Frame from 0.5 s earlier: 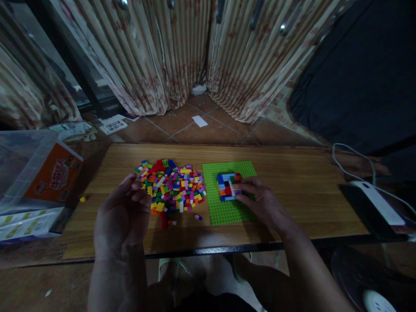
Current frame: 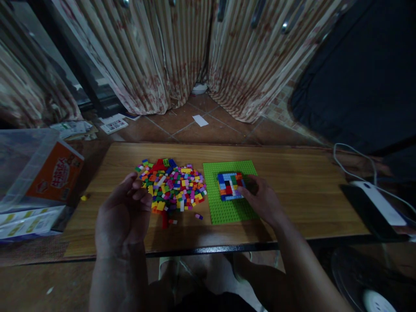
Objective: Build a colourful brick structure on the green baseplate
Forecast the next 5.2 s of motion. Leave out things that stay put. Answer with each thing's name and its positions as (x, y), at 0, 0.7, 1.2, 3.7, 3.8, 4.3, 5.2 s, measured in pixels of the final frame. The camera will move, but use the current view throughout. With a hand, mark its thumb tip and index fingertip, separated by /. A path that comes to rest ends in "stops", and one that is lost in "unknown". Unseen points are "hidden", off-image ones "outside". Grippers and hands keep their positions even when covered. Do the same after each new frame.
left hand: (135, 182)/(135, 176) (129, 183)/(129, 178) (108, 185)/(106, 183) (121, 228)/(120, 223) (129, 210)/(127, 205) (130, 210)/(127, 206) (159, 230)/(155, 220)
right hand: (239, 187)/(246, 177) (243, 184)/(245, 178) (210, 195)/(209, 189) unknown

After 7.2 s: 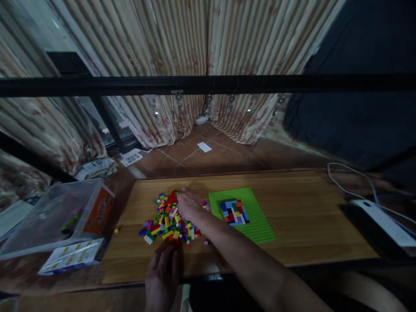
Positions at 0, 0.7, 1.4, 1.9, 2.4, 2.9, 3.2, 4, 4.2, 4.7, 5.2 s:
left hand: (176, 257)/(177, 248) (174, 256)/(173, 249) (227, 230)/(225, 222) (231, 233)/(230, 221) (231, 234)/(228, 220) (231, 234)/(228, 219) (231, 235)/(228, 219) (231, 235)/(228, 218) (232, 235)/(227, 219) (232, 236)/(226, 219) (233, 238)/(228, 222)
right hand: (180, 203)/(179, 204) (189, 202)/(186, 204) (234, 220)/(231, 223) (235, 218)/(231, 220) (236, 219)/(231, 220) (236, 220)/(232, 221) (236, 221)/(232, 222) (237, 221)/(233, 222) (241, 217)/(239, 212) (238, 216)/(238, 207) (239, 218)/(237, 207)

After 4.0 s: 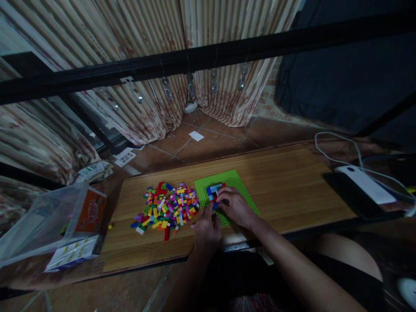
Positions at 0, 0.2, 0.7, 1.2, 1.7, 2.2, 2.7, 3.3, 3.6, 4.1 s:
left hand: (216, 217)/(213, 202) (217, 217)/(213, 203) (219, 217)/(213, 203) (219, 219)/(214, 205) (219, 221)/(215, 204) (212, 233)/(208, 216) (191, 235)/(193, 225) (191, 230)/(194, 225) (188, 233)/(191, 225) (173, 246)/(176, 239)
right hand: (221, 203)/(217, 205) (224, 199)/(222, 195) (222, 199)/(222, 190) (223, 201)/(222, 191) (223, 201)/(220, 190) (233, 198)/(235, 188) (251, 206)/(250, 198) (250, 207)/(248, 202) stops

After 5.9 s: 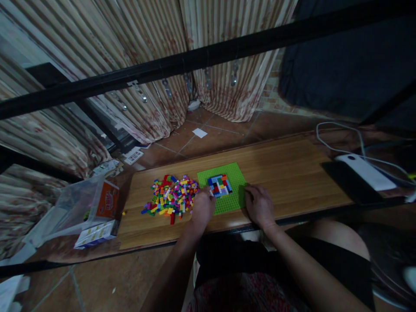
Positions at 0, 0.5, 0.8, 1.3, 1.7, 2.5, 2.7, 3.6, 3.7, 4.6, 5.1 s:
left hand: (212, 198)/(213, 193) (210, 198)/(212, 190) (212, 194)/(213, 192) (213, 193)/(212, 193) (214, 193)/(212, 191) (213, 191)/(213, 193) (212, 191)/(214, 193) (213, 197)/(215, 196) (215, 200)/(216, 197) (193, 217)/(195, 213) (193, 215)/(196, 212)

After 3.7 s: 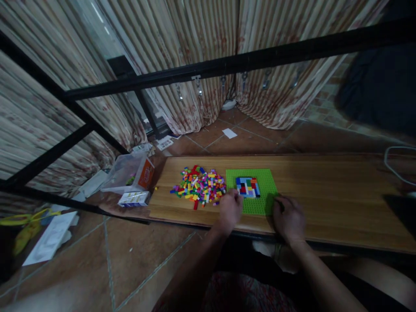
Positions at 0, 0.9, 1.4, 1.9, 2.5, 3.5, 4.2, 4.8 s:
left hand: (240, 198)/(241, 195) (215, 207)/(217, 204) (216, 206)/(218, 204) (215, 206)/(220, 205) (221, 204)/(222, 203) (218, 205)/(218, 201) (217, 202)/(219, 196) (219, 195)/(222, 194)

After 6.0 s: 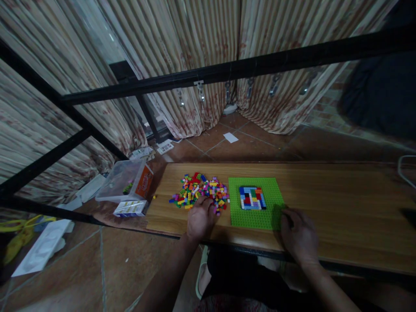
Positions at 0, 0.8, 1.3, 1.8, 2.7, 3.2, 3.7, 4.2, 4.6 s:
small pink brick: hidden hidden hidden hidden (225, 189) (241, 199) stops
left hand: (212, 206)/(215, 203) (220, 191)/(223, 188) (223, 188)/(224, 189) (225, 193)/(227, 193) (230, 191)/(230, 190) (240, 200)/(244, 200) (245, 200)/(245, 200) (247, 201)/(245, 201) (245, 202)/(243, 197)

